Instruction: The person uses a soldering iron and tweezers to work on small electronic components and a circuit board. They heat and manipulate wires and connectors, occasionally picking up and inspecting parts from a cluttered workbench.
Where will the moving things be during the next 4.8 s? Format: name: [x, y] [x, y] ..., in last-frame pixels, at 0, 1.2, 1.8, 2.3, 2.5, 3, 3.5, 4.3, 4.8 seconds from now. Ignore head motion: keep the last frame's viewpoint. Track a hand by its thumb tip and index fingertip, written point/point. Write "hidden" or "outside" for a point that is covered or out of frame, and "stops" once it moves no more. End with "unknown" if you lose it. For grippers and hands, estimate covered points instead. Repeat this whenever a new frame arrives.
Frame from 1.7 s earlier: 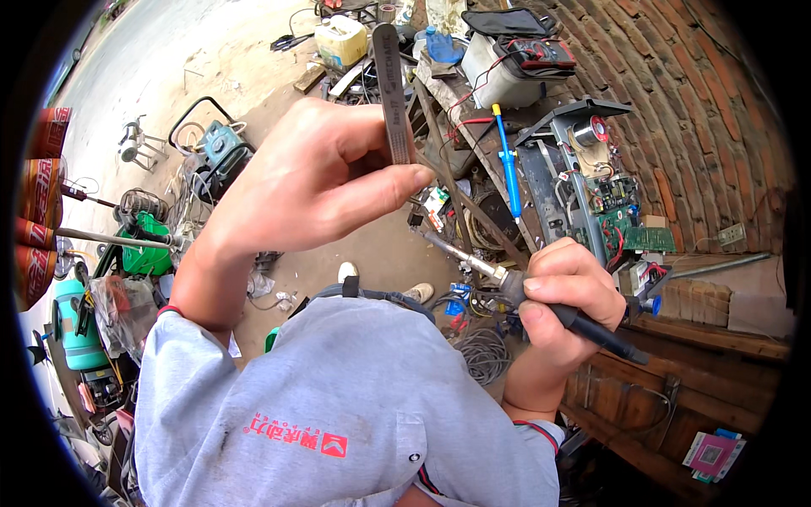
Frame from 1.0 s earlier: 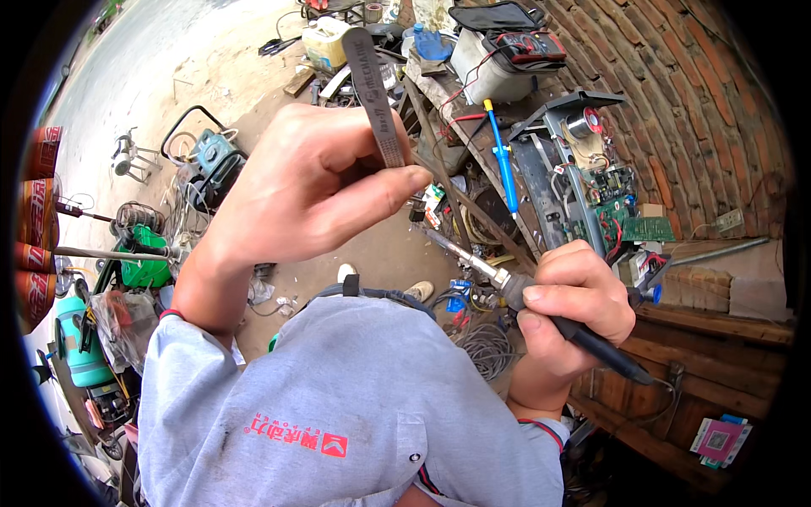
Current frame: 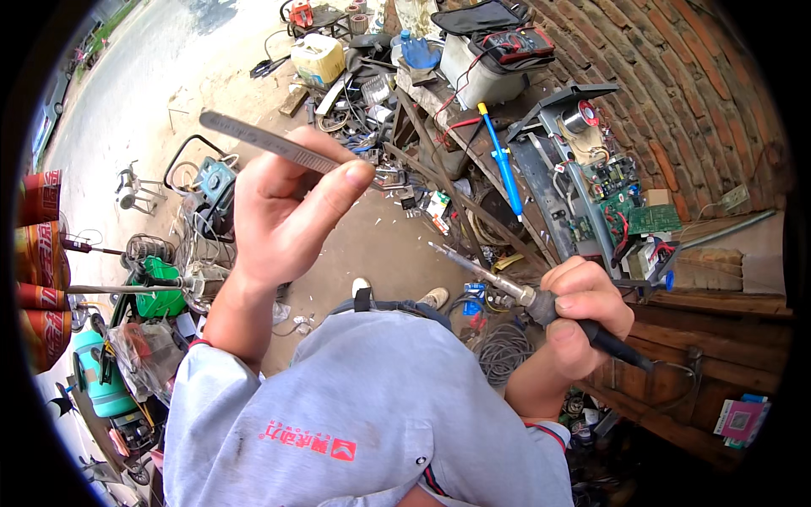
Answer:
metal tweezers: [302, 156] [306, 177] [315, 160] [314, 155] [314, 154] [318, 155] [325, 157] [326, 136] [331, 137]
black-handled soldering iron: [542, 307] [510, 297] [509, 296] [507, 293] [507, 292] [509, 290] [515, 286] [543, 291] [536, 281]
small three-legged transistor: [408, 203] [414, 201] [418, 199] [417, 194] [416, 193] [420, 191] stops
left hand: [362, 169]/[359, 168] [367, 182]/[358, 182] [378, 174]/[370, 176] [380, 167]/[368, 171] [375, 168]/[365, 168] [381, 173]/[371, 171] [400, 174]/[390, 169] [370, 144]/[365, 155] [372, 145]/[366, 159]
right hand: [552, 333]/[563, 300] [509, 321]/[530, 286] [506, 321]/[531, 289] [505, 318]/[530, 286] [505, 317]/[530, 284] [505, 314]/[532, 284] [511, 310]/[536, 281] [552, 318]/[565, 280] [544, 305]/[557, 270]

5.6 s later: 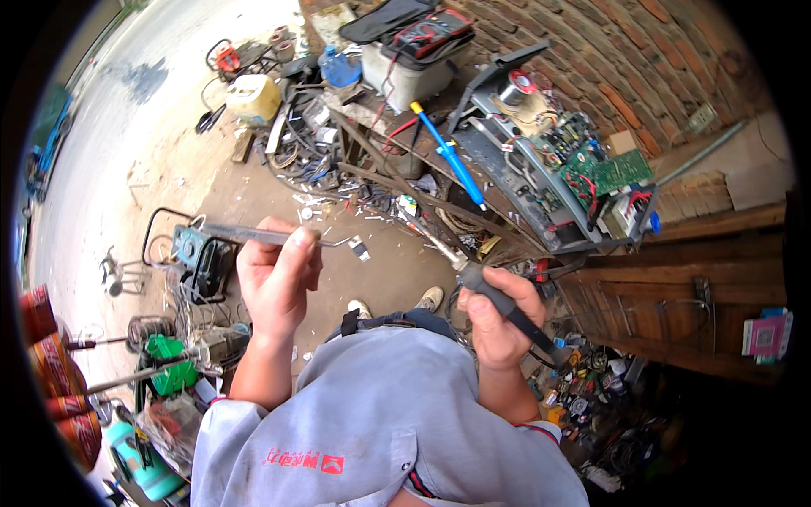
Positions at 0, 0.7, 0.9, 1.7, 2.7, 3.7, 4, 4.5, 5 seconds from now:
metal tweezers: [275, 237] [419, 173] [424, 181] [453, 136] [475, 79] [461, 131] [469, 109] [487, 96] [497, 97]
black-handled soldering iron: [473, 275] [555, 283] [548, 272] [514, 261] [508, 197] [540, 193] [560, 178] [549, 168] [551, 166]
small three-legged transistor: [359, 248] hidden hidden hidden [499, 111] [488, 178] [501, 156] [525, 141] [529, 133]
short piece of solder wire: hidden hidden hidden hidden hidden [509, 170] [515, 154] [524, 136] [532, 135]
left hand: [301, 232]/[303, 243] [432, 182]/[433, 180] [438, 190]/[440, 185] [465, 150]/[466, 148] [480, 76]/[494, 88] [475, 158]/[478, 155] [489, 134]/[486, 135] [507, 118]/[509, 122] [518, 121]/[522, 120]
right hand: [474, 302]/[487, 273] [534, 300]/[552, 291] [534, 287]/[548, 276] [496, 270]/[512, 260] [472, 194]/[498, 189] [498, 191]/[530, 188] [514, 174]/[547, 166] [508, 160]/[531, 143] [513, 156]/[531, 144]

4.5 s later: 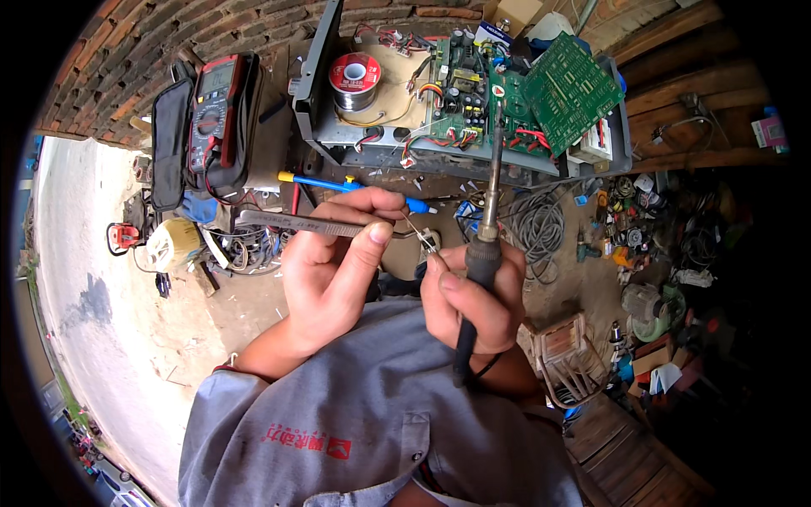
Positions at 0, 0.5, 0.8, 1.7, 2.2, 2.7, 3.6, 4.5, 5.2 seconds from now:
metal tweezers: [329, 227] [341, 212] [324, 199] [283, 173] [289, 172] [280, 159] [286, 152] [284, 168] [278, 165]
black-handled soldering iron: [483, 257] [483, 238] [575, 263] [548, 287] [489, 170] [484, 175] [503, 165] [457, 124] [513, 271]
small three-legged transistor: [427, 240] [424, 225] [422, 216] [395, 160] [409, 179] [394, 155] [405, 157] [400, 161] [396, 165]
short piece of solder wire: [421, 233] [429, 213] [413, 192] [367, 156] [385, 168] hidden hidden hidden hidden
left hand: [380, 232]/[386, 225] [396, 217]/[400, 209] [377, 204]/[380, 198] [332, 165]/[337, 145] [330, 171]/[346, 155] [315, 147]/[334, 138] [315, 144]/[342, 132] [350, 162]/[359, 148] [339, 158]/[349, 143]
right hand: [425, 265]/[439, 278] [426, 242]/[439, 256] [537, 304]/[587, 259] [518, 328]/[566, 297] [412, 226]/[467, 182] [434, 218]/[470, 185] [436, 223]/[490, 172] [424, 174]/[452, 117] [512, 306]/[525, 277]

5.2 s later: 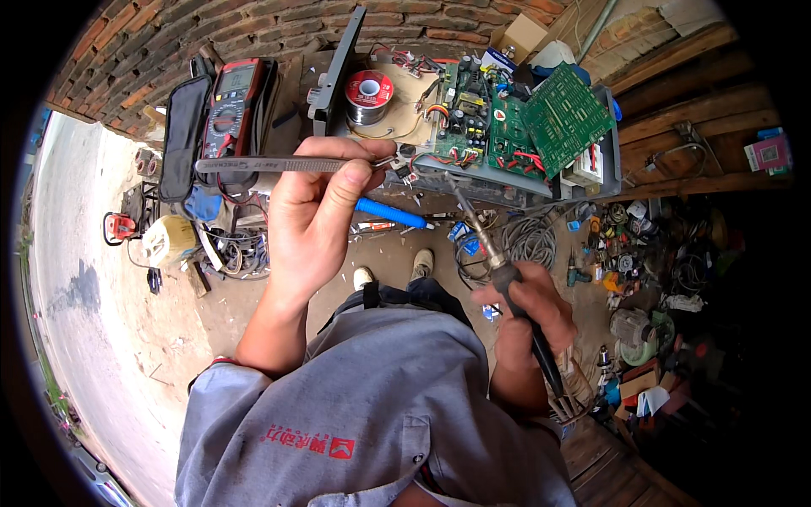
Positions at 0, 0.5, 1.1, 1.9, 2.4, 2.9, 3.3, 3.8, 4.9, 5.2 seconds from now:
metal tweezers: [299, 165] [297, 167] [298, 168] [307, 168] [310, 172] [312, 174] [314, 176] hidden hidden hidden
black-handled soldering iron: [506, 278] [497, 286] [484, 282] [489, 284] [487, 286] [485, 285] [486, 285] [496, 286] [496, 291] [496, 293]
left hand: [356, 164]/[364, 151] [359, 167]/[365, 156] [357, 170]/[365, 161] [370, 173]/[377, 163] [376, 179]/[382, 166] unknown
right hand: [504, 312]/[517, 282] [503, 319]/[513, 281] [489, 315]/[500, 279] [494, 314]/[505, 281] [491, 314]/[500, 283] [491, 314]/[497, 282] [490, 316]/[497, 283] [499, 316]/[507, 284] [498, 318]/[506, 290] [497, 319]/[507, 292]

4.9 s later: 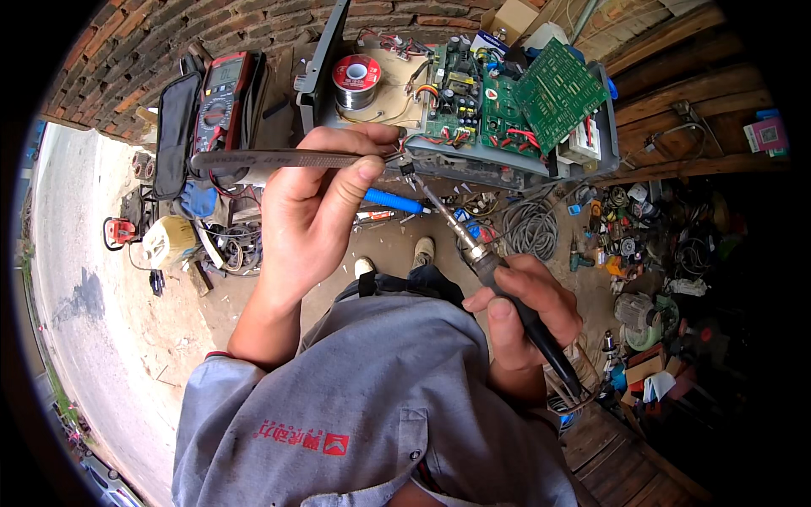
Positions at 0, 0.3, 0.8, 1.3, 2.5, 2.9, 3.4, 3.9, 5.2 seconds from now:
metal tweezers: hidden hidden [297, 163] [304, 170] [314, 195] [308, 179] [314, 176] [312, 176] [303, 162]
black-handled soldering iron: [490, 269] [491, 270] [498, 281] [493, 279] [506, 278] [519, 287] [508, 275] [509, 272] [523, 281]
small three-legged transistor: hidden hidden [404, 167] [411, 176] [419, 188] [413, 179] [422, 182] [419, 181] [411, 171]
short piece of solder wire: hidden hidden [405, 142] [407, 148] [411, 168] [407, 159] [414, 164] [413, 163] hidden
right hand: [495, 297]/[501, 266] [494, 298]/[502, 269] [498, 309]/[508, 281] [497, 306]/[505, 277] [516, 308]/[519, 276] [531, 317]/[534, 283] [523, 304]/[528, 262] [523, 301]/[529, 259] [540, 307]/[542, 267]

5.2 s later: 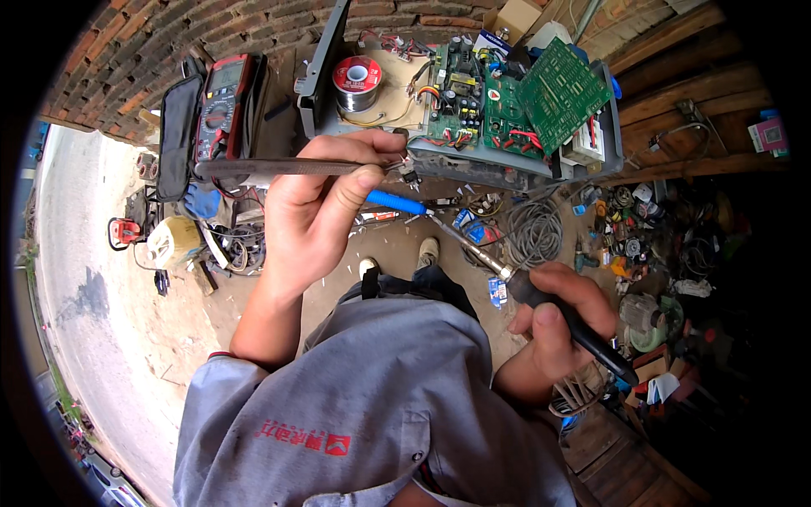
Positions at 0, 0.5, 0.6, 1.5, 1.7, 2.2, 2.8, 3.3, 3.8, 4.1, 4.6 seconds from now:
metal tweezers: [302, 166] [301, 152] [302, 153] [312, 165] [317, 171] [316, 167] [303, 149] [318, 153] stops
black-handled soldering iron: [523, 285] [526, 286] [526, 279] [524, 271] [521, 272] [514, 271] [507, 276] [490, 285] [477, 288] stops
small three-legged transistor: [411, 175] [408, 176] [409, 177] hidden hidden hidden [361, 199] [356, 214] [349, 222] stops
left hand: [375, 172]/[379, 160] [360, 163]/[369, 155] [362, 165]/[371, 156] [317, 158]/[323, 178] [318, 158]/[322, 186] [327, 158]/[325, 190] [321, 149]/[317, 174] [331, 154]/[321, 189] [340, 160]/[314, 196] [341, 161]/[337, 179] [342, 158]/[335, 179]
right hand: [540, 312]/[543, 271] [546, 317]/[547, 272] [550, 307]/[545, 263] [556, 295]/[536, 251] [552, 298]/[532, 254] [541, 297]/[525, 252] [534, 302]/[519, 261] [511, 316]/[508, 269] [499, 318]/[493, 272] [496, 316]/[488, 273] [494, 314]/[487, 269]

